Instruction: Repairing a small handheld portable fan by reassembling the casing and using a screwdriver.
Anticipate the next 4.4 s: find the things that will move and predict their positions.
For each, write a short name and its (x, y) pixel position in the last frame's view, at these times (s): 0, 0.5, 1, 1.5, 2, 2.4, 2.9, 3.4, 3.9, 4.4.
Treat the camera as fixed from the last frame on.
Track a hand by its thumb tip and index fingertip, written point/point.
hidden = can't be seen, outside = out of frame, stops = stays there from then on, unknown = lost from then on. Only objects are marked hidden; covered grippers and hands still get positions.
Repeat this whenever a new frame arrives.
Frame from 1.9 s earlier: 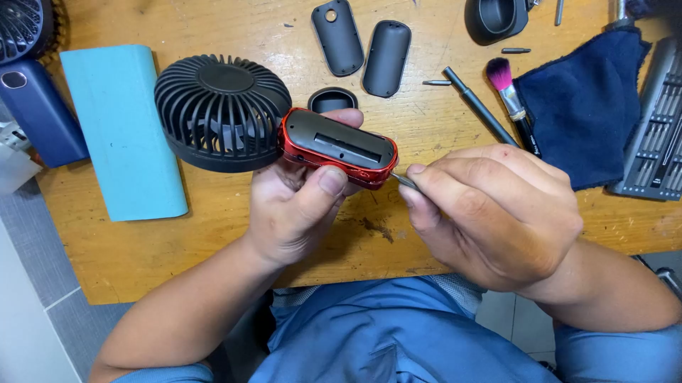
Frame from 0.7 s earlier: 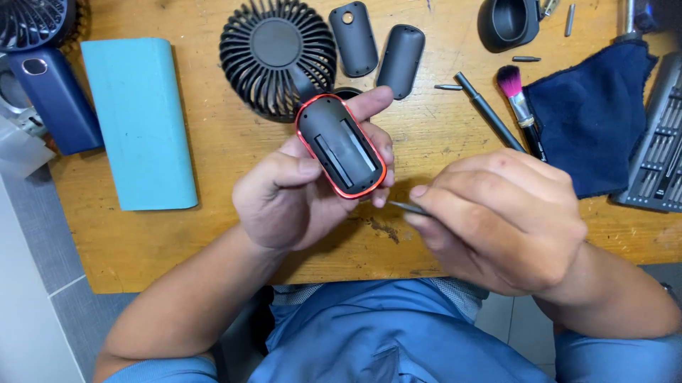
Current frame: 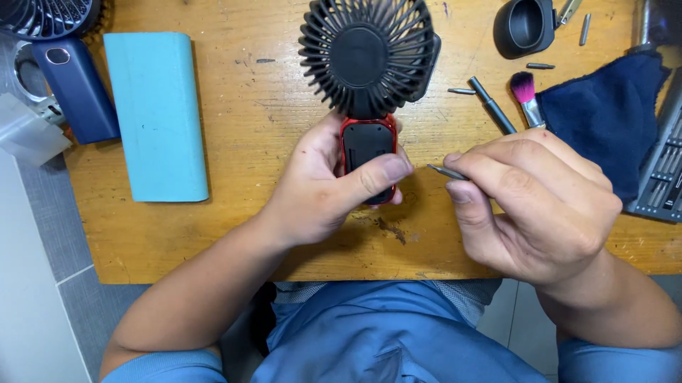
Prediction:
black and red handheld fan: (365, 98) (382, 111) (385, 116) (377, 115) (370, 113) (367, 110) (379, 121) stops
small metal screwdriver bit: (448, 172) (416, 209) (406, 208) (412, 198) (406, 195) (411, 197) (421, 181) (423, 182) (424, 183) (431, 182)
left hand: (393, 171)/(390, 131) (361, 138)/(405, 153) (373, 156)/(408, 155) (390, 170)/(394, 137) (384, 169)/(393, 125) (374, 167)/(392, 127) (384, 180)/(401, 140) (390, 190)/(399, 149) (385, 184)/(402, 151) (397, 206)/(399, 168)
right hand: (446, 171)/(451, 161) (413, 214)/(420, 210) (406, 208)/(415, 207) (417, 203)/(418, 198) (410, 199)/(415, 199) (413, 203)/(418, 195) (422, 183)/(431, 184) (426, 185)/(433, 186) (422, 189)/(426, 181) (429, 185)/(434, 182)

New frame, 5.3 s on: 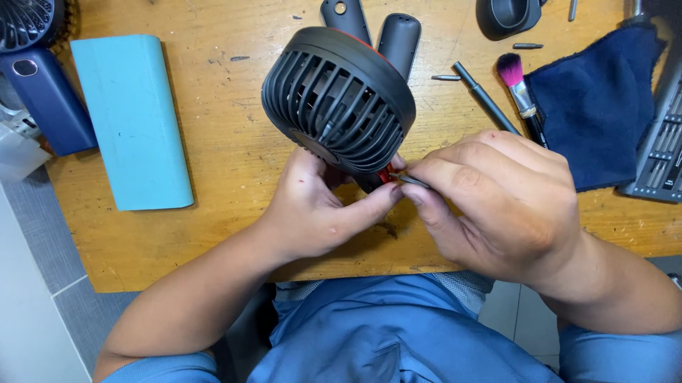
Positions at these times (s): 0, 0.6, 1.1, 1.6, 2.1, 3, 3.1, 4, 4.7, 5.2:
black and red handheld fan: (346, 117) (355, 123) (363, 124) (365, 130) (369, 134) (362, 111) (359, 107) (348, 106) (293, 94) (313, 77)
small metal screwdriver bit: (410, 180) (411, 182) hidden hidden hidden (402, 167) (403, 167) (404, 177) (405, 192) (416, 189)
left hand: (395, 195)/(389, 156) (390, 197)/(382, 162) (385, 199)/(374, 165) (384, 198)/(376, 167) (383, 192)/(371, 164) (376, 179)/(380, 134) (374, 178)/(378, 145) (370, 172)/(381, 128) (334, 150)/(349, 97) (334, 158)/(351, 81)
right hand: (407, 182)/(410, 170) (403, 184)/(412, 179) (405, 186)/(413, 188) (406, 188)/(421, 191) (408, 188)/(416, 193) (406, 170)/(408, 159) (406, 170)/(409, 162) (405, 178)/(412, 169) (397, 193)/(415, 183) (405, 190)/(425, 181)

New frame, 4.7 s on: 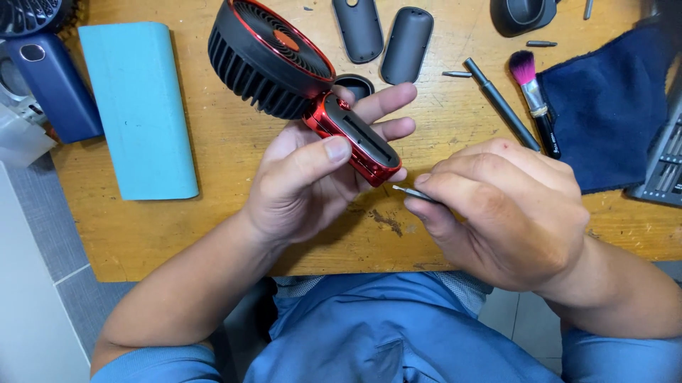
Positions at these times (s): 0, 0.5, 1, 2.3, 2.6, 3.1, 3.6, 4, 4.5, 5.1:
black and red handheld fan: (305, 94) (325, 77) (329, 79) (328, 78) (324, 76) (321, 75) (315, 81) (303, 87) (307, 98) (359, 98)
small metal screwdriver bit: (413, 194) (424, 191) (416, 190) (423, 165) (423, 172) (423, 171) (422, 175) (423, 176) (416, 166) (425, 167)
left hand: (344, 150)/(360, 98) (344, 158)/(361, 83) (326, 131)/(369, 88) (345, 139)/(372, 80) (338, 135)/(366, 76) (347, 141)/(365, 79) (352, 154)/(358, 81) (363, 152)/(355, 86) (378, 165)/(364, 120) (401, 173)/(375, 128)
right hand: (406, 194)/(423, 185) (413, 191)/(433, 183) (413, 191)/(432, 182) (433, 159)/(440, 176) (424, 169)/(437, 185) (415, 173)/(432, 166) (421, 171)/(432, 177) (416, 173)/(431, 167) (410, 162)/(424, 163) (422, 163)/(431, 167)

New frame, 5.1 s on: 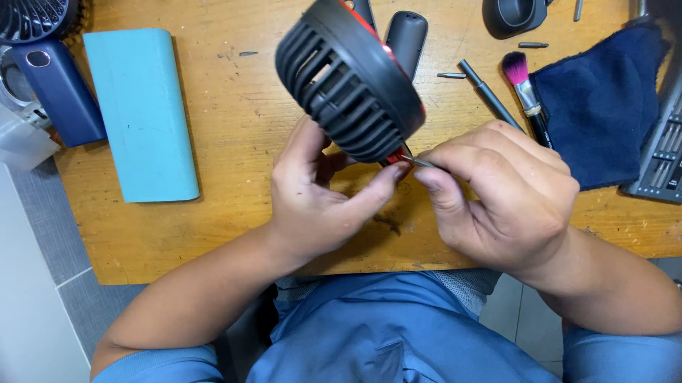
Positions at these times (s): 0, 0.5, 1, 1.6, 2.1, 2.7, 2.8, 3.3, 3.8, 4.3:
black and red handheld fan: (354, 96) (398, 97) (413, 103) (405, 104) (405, 102) (403, 102) (403, 102) (403, 104) (406, 106) (341, 83)
small metal screwdriver bit: (420, 163) hidden hidden hidden (419, 134) (423, 151) (419, 149) (416, 154) (415, 158) (454, 128)
left hand: (396, 170)/(370, 125) (394, 165)/(366, 113) (378, 161)/(353, 108) (391, 176)/(366, 116) (390, 167)/(365, 110) (390, 178)/(380, 120) (390, 179)/(376, 117) (390, 175)/(372, 114) (391, 171)/(369, 117) (360, 154)/(360, 89)
right hand: (416, 159)/(425, 163) (426, 155)/(434, 164) (433, 155)/(432, 149) (426, 139)/(437, 151) (429, 136)/(438, 145) (423, 147)/(429, 147) (423, 148)/(427, 150) (424, 156)/(425, 152) (422, 161)/(434, 170) (466, 131)/(470, 131)

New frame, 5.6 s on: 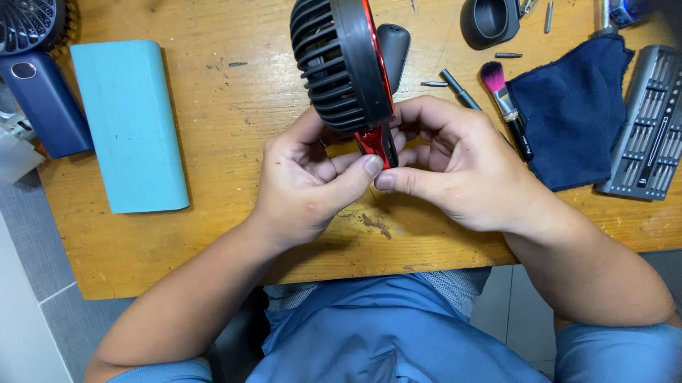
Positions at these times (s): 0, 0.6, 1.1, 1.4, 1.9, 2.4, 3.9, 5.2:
black and red handheld fan: (354, 90) (347, 92) (278, 69) (280, 71) (288, 80) (297, 79) (272, 81) (286, 67)
small metal screwdriver bit: hidden hidden (388, 107) (388, 107) (388, 107) (367, 130) hidden (377, 114)
dark grey screwdriver handle: (460, 91) (460, 91) (471, 99) (466, 84) (442, 105) (412, 131) (366, 149) (401, 145)
left hand: (371, 170)/(370, 112) (362, 179)/(362, 120) (300, 144)/(309, 74) (297, 130)/(305, 66) (289, 121)/(310, 82) (349, 151)/(326, 97) (338, 142)/(338, 120) (274, 104)/(319, 75)
right hand: (386, 184)/(372, 125) (382, 200)/(378, 137) (476, 121)/(484, 96) (471, 99)/(470, 69) (405, 114)/(390, 88) (378, 141)/(375, 126) (378, 167)/(354, 143) (398, 154)/(370, 122)

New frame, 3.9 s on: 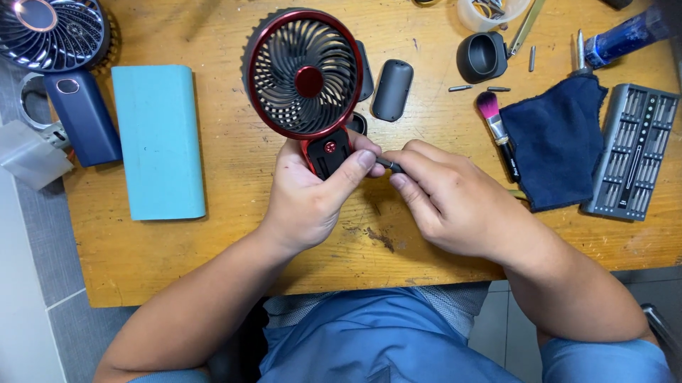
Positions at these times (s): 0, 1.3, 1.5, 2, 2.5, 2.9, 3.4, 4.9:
black and red handheld fan: (311, 101) (324, 90) (304, 83) (271, 98) (274, 107) (302, 106) (319, 98) (350, 103)
small metal screwdriver bit: hidden (402, 135) (390, 147) (373, 162) (372, 154) (400, 124) (364, 144) (374, 147)
dark grey screwdriver handle: (392, 166) (420, 160) (408, 167) (401, 169) (394, 160) (417, 139) (384, 156) (401, 158)
left hand: (367, 158)/(367, 139) (311, 121)/(352, 98) (304, 127)/(334, 88) (329, 147)/(322, 100) (347, 153)/(319, 109) (363, 168)/(334, 127) (365, 164)/(328, 108) (363, 162)/(338, 110)
right hand: (400, 183)/(378, 161) (422, 171)/(397, 142) (421, 184)/(393, 136) (405, 183)/(403, 162) (410, 175)/(404, 151) (434, 151)/(429, 129) (416, 175)/(403, 149) (426, 177)/(415, 153)

